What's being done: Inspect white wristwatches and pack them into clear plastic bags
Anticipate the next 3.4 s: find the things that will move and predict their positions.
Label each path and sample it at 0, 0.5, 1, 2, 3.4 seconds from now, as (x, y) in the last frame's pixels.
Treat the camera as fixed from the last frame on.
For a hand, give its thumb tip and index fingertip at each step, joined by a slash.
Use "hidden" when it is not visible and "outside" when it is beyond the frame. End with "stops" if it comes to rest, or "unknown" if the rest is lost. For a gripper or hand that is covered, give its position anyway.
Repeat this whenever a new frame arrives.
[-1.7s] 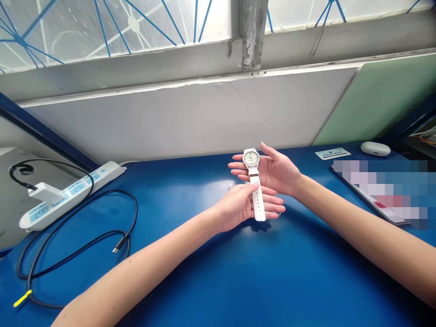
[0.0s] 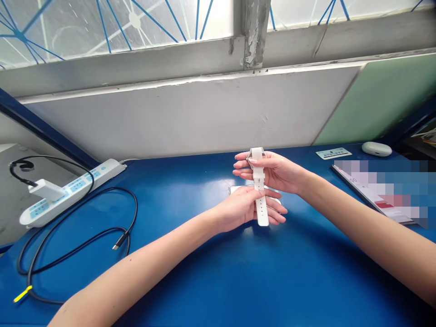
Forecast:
right hand: (248, 163)/(239, 158) (248, 162)/(237, 161) (246, 162)/(234, 164) (252, 160)/(240, 153) (253, 146)/(236, 160)

